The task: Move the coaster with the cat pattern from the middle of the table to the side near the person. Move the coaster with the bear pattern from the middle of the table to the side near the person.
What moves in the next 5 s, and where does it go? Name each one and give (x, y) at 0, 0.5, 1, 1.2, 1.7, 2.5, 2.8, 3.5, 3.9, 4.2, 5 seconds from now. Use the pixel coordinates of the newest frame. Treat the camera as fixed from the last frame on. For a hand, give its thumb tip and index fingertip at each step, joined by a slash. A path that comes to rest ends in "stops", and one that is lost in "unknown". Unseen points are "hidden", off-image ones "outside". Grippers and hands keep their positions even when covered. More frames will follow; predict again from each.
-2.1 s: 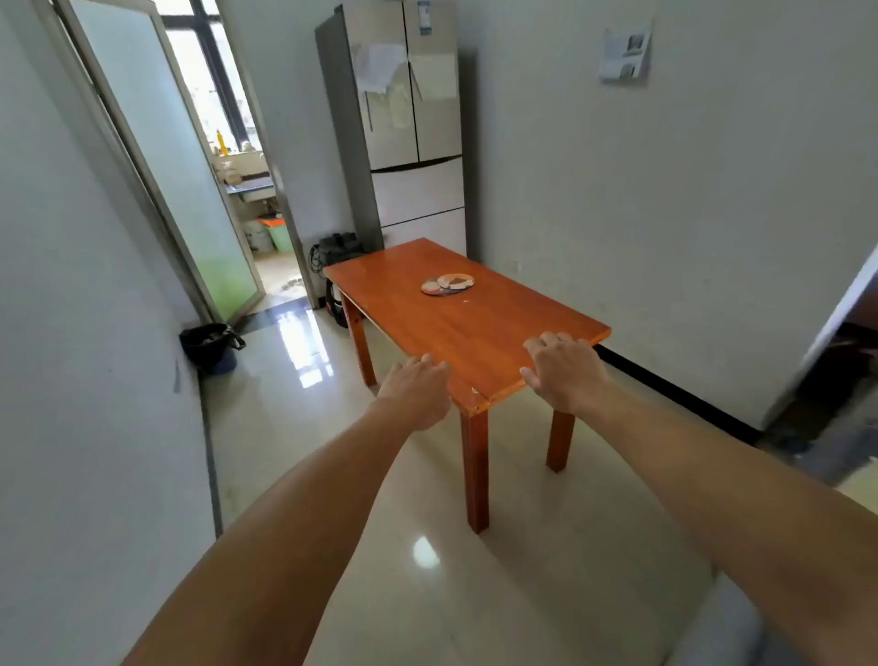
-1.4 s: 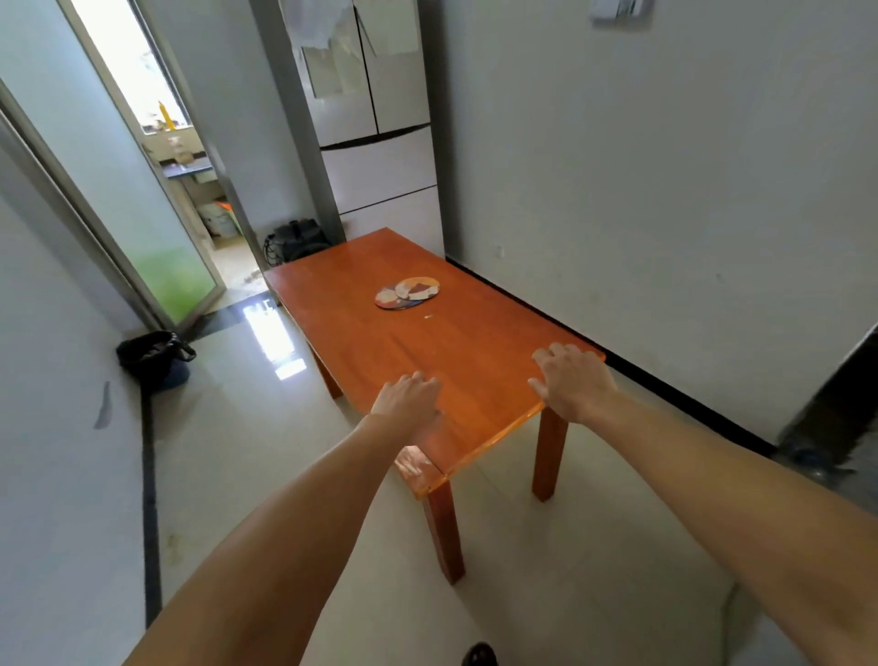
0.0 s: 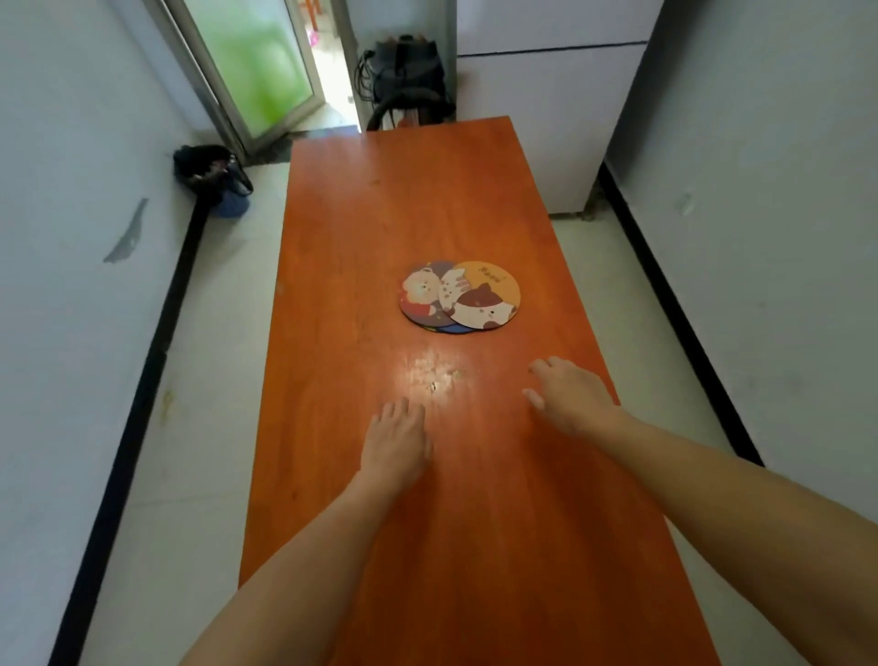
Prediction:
orange cat coaster: (480, 295) (477, 295) (484, 287) (500, 311) (472, 579) outside (468, 662) outside stops
left hand: (428, 429)/(420, 411) (435, 435)/(411, 398) (436, 437)/(413, 399) (436, 435)/(413, 397) (392, 597)/(374, 557) (385, 655)/(357, 608) (386, 656)/(357, 606) outside/(345, 639) outside outside outside
right hand: (525, 388)/(532, 370) (489, 300)/(523, 297) (503, 298)/(504, 295) (517, 318)/(519, 324) (483, 554)/(485, 578) (504, 656)/outside (507, 648)/(515, 659) (447, 647)/(451, 606) outside/(165, 643) outside/(7, 595) (118, 320)/(136, 304)

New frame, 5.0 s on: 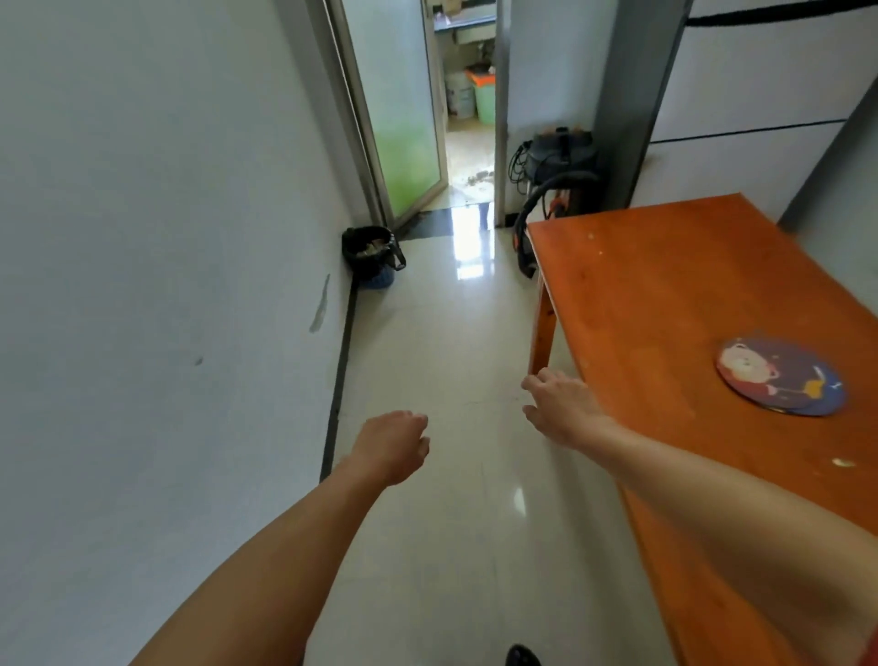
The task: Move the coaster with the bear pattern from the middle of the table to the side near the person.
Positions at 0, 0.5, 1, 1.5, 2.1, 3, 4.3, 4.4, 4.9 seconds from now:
purple coaster with pink bear and balloon: (772, 373) (772, 373) (772, 373) (756, 386) (749, 357) (628, 385) stops
left hand: (428, 432)/(420, 424) (502, 305)/(501, 304) (615, 305)/(613, 307) (635, 346)/(645, 345) (619, 347)/(640, 335) (618, 348)/(638, 338) (601, 301)/(607, 304) (587, 275)/(586, 279) (499, 164)/(500, 169)
right hand: (524, 404)/(526, 387) (596, 334)/(609, 326) (721, 363)/(740, 364) (755, 389)/(806, 417) (756, 370)/(764, 371) (641, 402)/(637, 414) (667, 309)/(679, 310) (652, 274)/(661, 277) (548, 168)/(557, 167)

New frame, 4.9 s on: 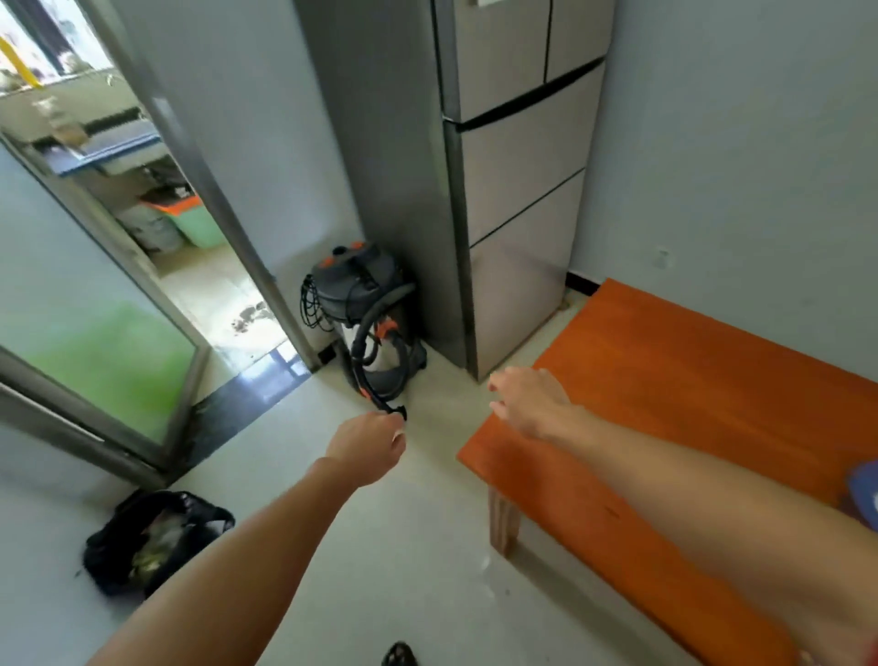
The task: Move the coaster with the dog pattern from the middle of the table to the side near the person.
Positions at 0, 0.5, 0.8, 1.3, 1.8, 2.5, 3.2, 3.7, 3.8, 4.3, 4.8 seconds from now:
blue dog coaster: (866, 492) (866, 492) (866, 492) (866, 492) (866, 492) (866, 492) outside (757, 449) (695, 417) (587, 365) (585, 372)
left hand: (403, 430)/(400, 426) (345, 341)/(341, 344) (391, 284)/(388, 286) (509, 245)/(506, 249) (613, 270)/(611, 270) (692, 363)/(707, 372) (666, 376)/(701, 381) (666, 372)/(703, 378) (667, 373)/(704, 378) (613, 340)/(634, 351) (611, 349)/(639, 360)
right hand: (489, 401)/(493, 386) (425, 342)/(436, 337) (464, 309)/(470, 307) (559, 292)/(569, 293) (633, 333)/(647, 342) (793, 463)/(806, 484) outside (736, 453)/(747, 464) (682, 420)/(691, 426) (586, 369)/(594, 368) (580, 379)/(577, 379)

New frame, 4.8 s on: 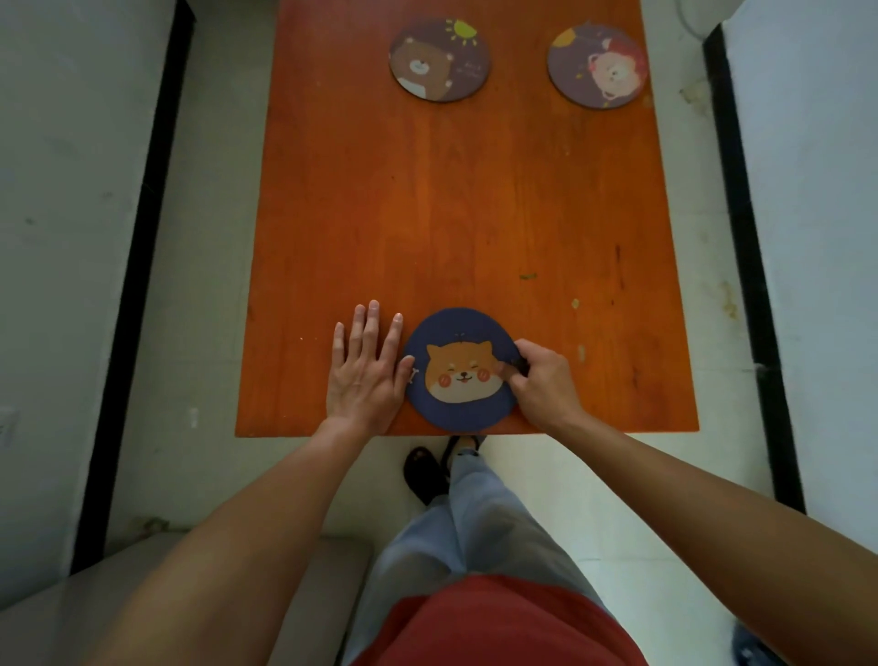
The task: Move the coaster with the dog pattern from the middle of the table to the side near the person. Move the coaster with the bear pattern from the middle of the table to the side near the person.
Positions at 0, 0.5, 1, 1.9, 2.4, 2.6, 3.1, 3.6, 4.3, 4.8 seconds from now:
purple coaster with brown bear and sun: (439, 59) (439, 59) (439, 59) (439, 59) (439, 59) (439, 59) (439, 59) (447, 101) (380, 87) (339, 67)
left hand: (408, 355)/(392, 316) (406, 356)/(391, 313) (361, 325)/(358, 314) outside (18, 21)/(34, 33) outside outside (324, 7)/(356, 14) (322, 4)/(359, 6) outside/(361, 1)
right hand: (500, 361)/(499, 367) (495, 373)/(509, 338) (441, 291)/(459, 283) (31, 131)/(72, 130) (188, 40)/(218, 58) (264, 21)/(289, 43) (413, 38)/(434, 55) (456, 69)/(492, 103) (363, 79)/(364, 83) (311, 53)/(311, 69)

